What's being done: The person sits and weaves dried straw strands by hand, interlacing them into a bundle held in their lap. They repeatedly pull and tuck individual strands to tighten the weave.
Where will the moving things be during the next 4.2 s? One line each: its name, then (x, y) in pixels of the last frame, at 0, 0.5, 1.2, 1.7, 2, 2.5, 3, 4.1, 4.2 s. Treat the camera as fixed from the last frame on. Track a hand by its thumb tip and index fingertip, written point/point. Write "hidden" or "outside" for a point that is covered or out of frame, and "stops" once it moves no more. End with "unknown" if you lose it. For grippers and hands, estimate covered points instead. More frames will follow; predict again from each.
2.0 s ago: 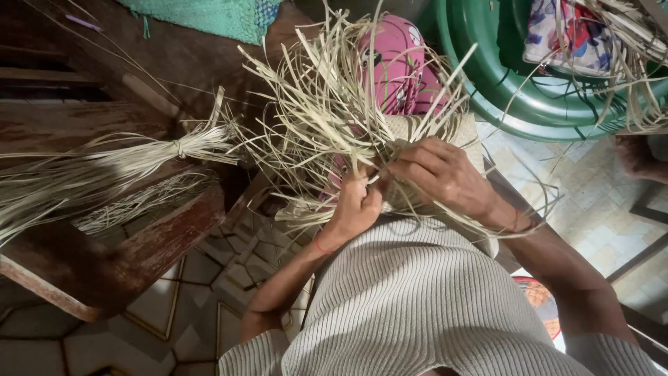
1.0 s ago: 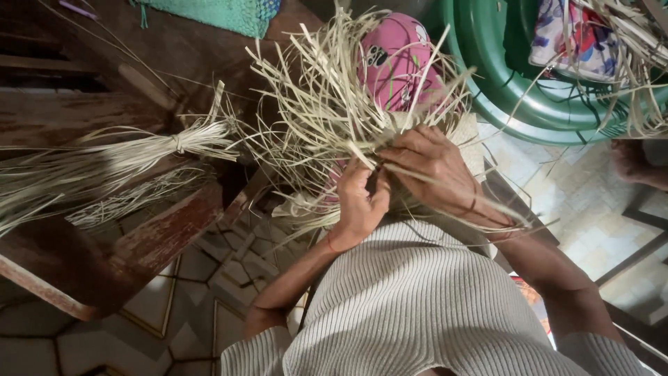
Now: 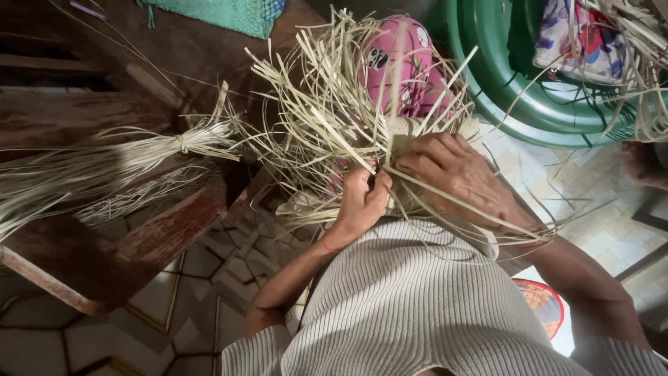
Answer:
partly woven straw basket with loose strands: (390, 155) (399, 152) (401, 150) (403, 147) (406, 147) (402, 149) (402, 149) (409, 144) (409, 143)
left hand: (388, 176)/(390, 191) (395, 177)/(397, 191) (398, 172)/(397, 190) (394, 168)/(394, 185) (395, 171)/(396, 187) (391, 179)/(392, 178) (404, 174)/(406, 178) (399, 168)/(397, 184) (399, 171)/(395, 176)
right hand: (414, 179)/(399, 163) (413, 178)/(402, 167) (435, 203)/(429, 194) (665, 57)/(633, 75) (448, 169)/(449, 158) (426, 178)/(416, 169) (452, 99)/(453, 99) (441, 187)/(428, 183) (506, 178)/(481, 184)

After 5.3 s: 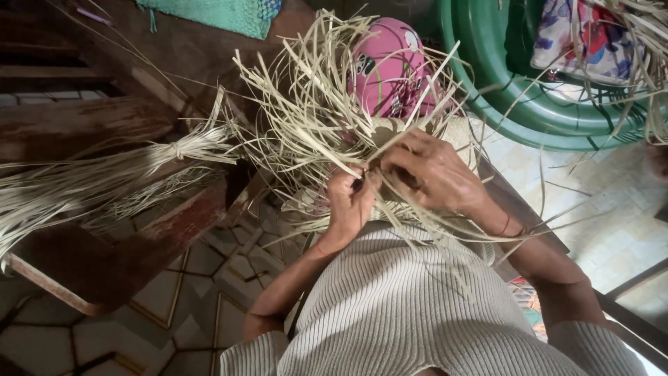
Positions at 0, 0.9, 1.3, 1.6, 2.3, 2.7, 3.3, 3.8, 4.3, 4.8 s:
left hand: (378, 175)/(381, 189) (356, 185)/(362, 181) (359, 180)/(360, 183) (352, 177)/(358, 186) (343, 213)/(340, 206) (307, 193)/(319, 180) (353, 191)/(358, 185) (367, 198)/(363, 199) (368, 192)/(365, 191) (370, 180)/(367, 191)
right hand: (384, 177)/(387, 173) (372, 184)/(356, 166) (374, 179)/(359, 151) (376, 180)/(357, 153) (373, 188)/(354, 167) (370, 193)/(362, 187) (371, 197)/(367, 199) (365, 187)/(372, 186) (379, 183)/(385, 181) (388, 176)/(392, 174)

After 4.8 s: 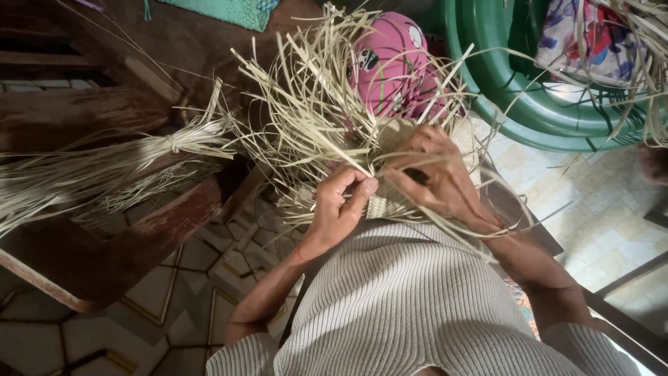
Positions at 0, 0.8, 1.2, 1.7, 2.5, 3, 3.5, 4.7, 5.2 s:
left hand: (373, 179)/(370, 190) (368, 180)/(365, 185) (366, 185)/(367, 189) (374, 183)/(381, 188) (375, 177)/(376, 178) (378, 182)/(380, 183) (380, 178)/(381, 186) (378, 183)/(374, 198) (389, 183)/(386, 200)
right hand: (393, 175)/(396, 172) (391, 174)/(386, 171) (375, 185)/(374, 180) (387, 194)/(380, 193) (399, 186)/(397, 175) (399, 182)/(402, 178) (393, 189)/(403, 182) (404, 183)/(397, 174) (396, 187)/(392, 187)

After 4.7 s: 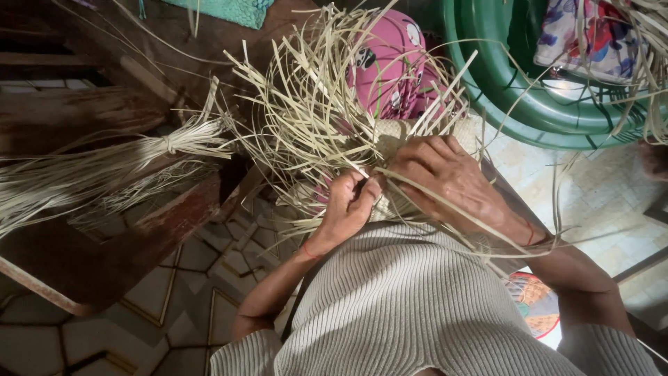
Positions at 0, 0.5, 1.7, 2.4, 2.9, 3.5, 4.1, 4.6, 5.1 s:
partly woven straw basket with loose strands: (389, 158) (389, 158) (388, 157) (388, 157) (389, 158) (388, 159) (389, 158) (387, 162) (397, 172)
left hand: (376, 183)/(372, 199) (387, 184)/(384, 200) (374, 180)/(374, 197) (383, 178)/(383, 199) (389, 179)/(386, 194) (377, 190)/(385, 181) (382, 182)/(381, 196) (382, 180)/(382, 199) (393, 183)/(390, 207)
right hand: (401, 183)/(394, 175) (393, 189)/(389, 188) (392, 187)/(389, 178) (409, 186)/(417, 178) (402, 185)/(412, 182) (399, 186)/(404, 184) (382, 157)/(365, 154) (391, 175)/(384, 162) (408, 199)/(412, 190)

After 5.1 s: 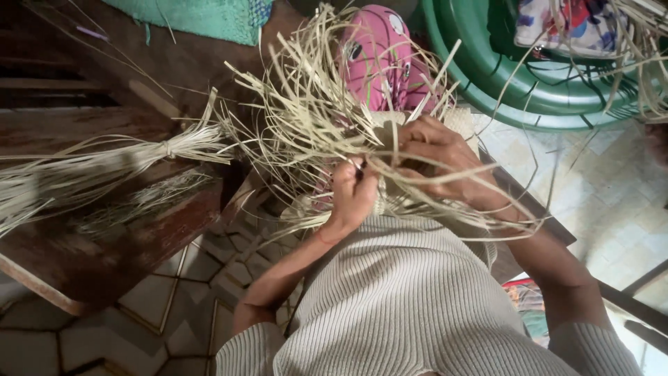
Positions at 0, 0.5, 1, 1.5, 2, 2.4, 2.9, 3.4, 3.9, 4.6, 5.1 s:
partly woven straw basket with loose strands: (383, 149) (416, 155) (419, 155) (410, 153) (417, 153) (412, 152) (409, 154) (407, 153) (405, 154) (407, 160) (408, 159)
left hand: (381, 162)/(380, 185) (411, 168)/(411, 164) (410, 164)/(405, 163) (405, 169)/(405, 156) (402, 154)/(395, 155) (388, 180)/(392, 174) (391, 196)/(381, 192) (339, 182)/(345, 182) (374, 186)/(379, 174) (395, 194)/(398, 189) (394, 188)/(394, 188)
right hand: (395, 174)/(400, 166) (447, 250)/(441, 249) (419, 164)/(417, 160) (415, 169)/(411, 156) (421, 178)/(416, 169) (408, 168)/(406, 165) (408, 184)/(398, 168) (399, 184)/(390, 171) (397, 185)/(391, 171) (398, 179)/(397, 181) (419, 177)/(420, 176)

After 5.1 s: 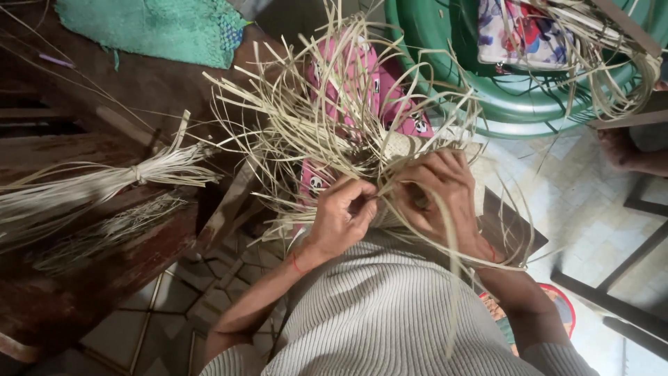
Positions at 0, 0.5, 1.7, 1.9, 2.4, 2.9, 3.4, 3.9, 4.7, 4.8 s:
left hand: (376, 200)/(376, 200) (378, 195)/(374, 205) (374, 193)/(383, 193) (377, 198)/(386, 199) (378, 198)/(377, 202) (380, 207)/(385, 204) (381, 193)/(386, 202) (382, 198)/(392, 206) (386, 194)/(391, 209) (387, 197)/(399, 207)
right hand: (400, 187)/(401, 186) (445, 134)/(449, 129) (384, 195)/(384, 197) (391, 195)/(391, 197) (400, 202)/(391, 185) (397, 189)/(386, 190) (401, 190)/(394, 192) (398, 184)/(393, 179) (410, 193)/(400, 185) (407, 195)/(395, 192)

